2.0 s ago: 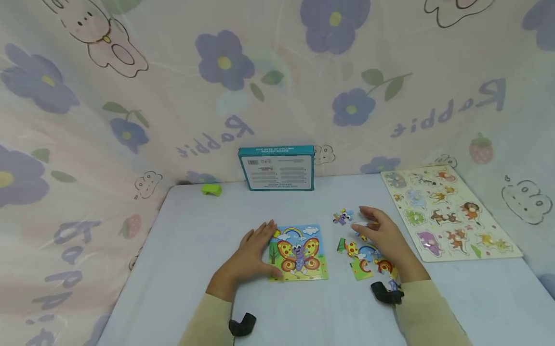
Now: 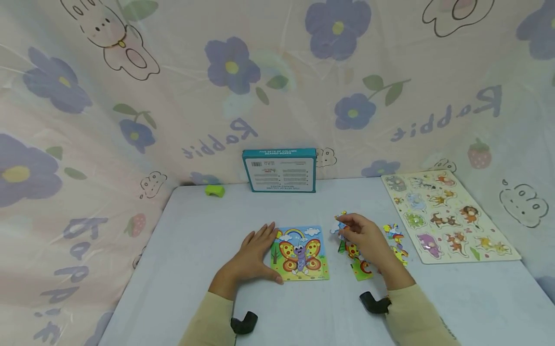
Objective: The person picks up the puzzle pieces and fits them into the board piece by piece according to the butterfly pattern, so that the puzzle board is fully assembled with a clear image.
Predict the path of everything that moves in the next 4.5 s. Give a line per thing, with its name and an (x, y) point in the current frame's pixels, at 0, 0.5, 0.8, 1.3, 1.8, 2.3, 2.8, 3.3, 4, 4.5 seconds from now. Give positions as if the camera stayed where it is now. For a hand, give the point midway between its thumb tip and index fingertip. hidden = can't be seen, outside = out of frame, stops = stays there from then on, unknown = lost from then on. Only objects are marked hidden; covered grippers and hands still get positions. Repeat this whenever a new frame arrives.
blue cloud puzzle piece: (338, 228) (325, 232) (316, 232) stops
right hand: (342, 226) (328, 230) (318, 233) (312, 238) (306, 256) (307, 252) (338, 227) (395, 205) (397, 209) (378, 220)

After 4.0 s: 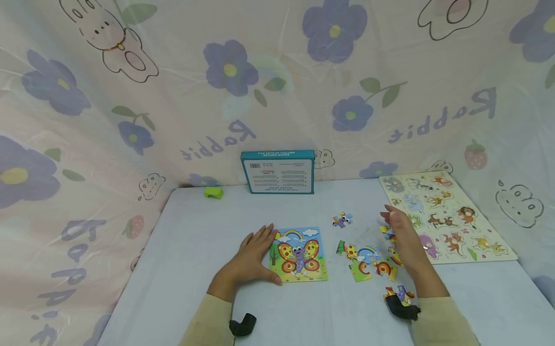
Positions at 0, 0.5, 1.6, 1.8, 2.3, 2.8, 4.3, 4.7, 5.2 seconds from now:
yellow sun puzzle piece: (388, 233) (386, 233) (374, 234) (367, 232) (327, 239) (294, 239) (280, 237) stops
right hand: (395, 209) (376, 221) (373, 232) (369, 229) (332, 236) (297, 241) (281, 255) (289, 247) (327, 218)

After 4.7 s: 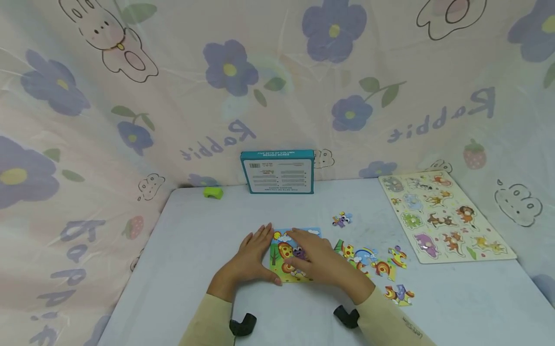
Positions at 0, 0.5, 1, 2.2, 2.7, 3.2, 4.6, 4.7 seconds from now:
tree and wing puzzle piece: (345, 250) (345, 250) (345, 250) (342, 249) (330, 248) (308, 249) (282, 252) (280, 252)
right hand: (289, 247) (327, 217) (358, 212) (340, 245) (333, 241) (314, 250) (289, 258) (288, 262)

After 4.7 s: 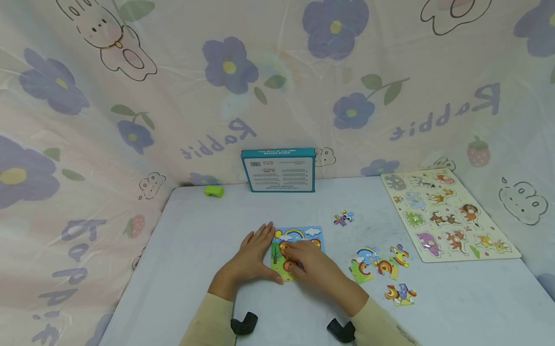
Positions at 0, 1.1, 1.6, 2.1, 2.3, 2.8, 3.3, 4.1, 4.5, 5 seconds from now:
green grass corner puzzle piece: (361, 272) (361, 272) (361, 272) (361, 272) (361, 272) (361, 272) (361, 272) (357, 273) (337, 274) (306, 266)
right hand: (289, 261) (284, 267) (302, 254) (344, 244) (359, 239) (382, 237) (358, 272) (355, 265) (335, 266) (309, 260)

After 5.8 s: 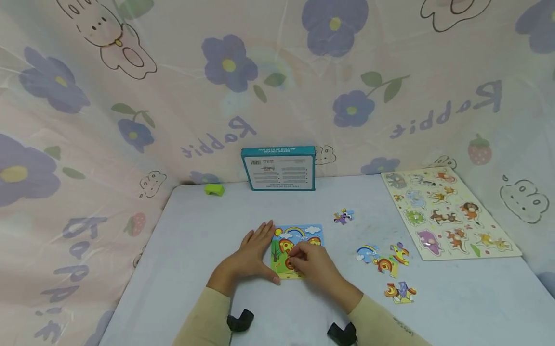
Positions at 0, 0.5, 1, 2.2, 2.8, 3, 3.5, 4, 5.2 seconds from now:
rainbow puzzle piece: (368, 254) (368, 254) (368, 254) (368, 254) (368, 254) (368, 254) (368, 254) (367, 251) (329, 246)
right hand: (290, 261) (287, 266) (288, 278) (344, 248) (392, 228) (387, 229) (369, 251) (370, 250) (341, 242)

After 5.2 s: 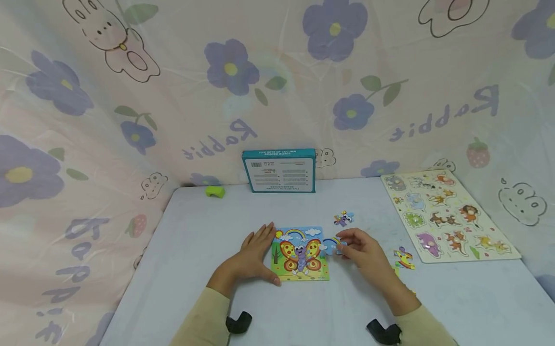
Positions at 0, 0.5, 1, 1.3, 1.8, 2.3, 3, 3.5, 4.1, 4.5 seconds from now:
rainbow puzzle piece: (330, 247) (306, 243) (297, 237) stops
right hand: (341, 243) (318, 240) (309, 234) (307, 232) (297, 245) (293, 258) (298, 243) (328, 224) (364, 202) (349, 216)

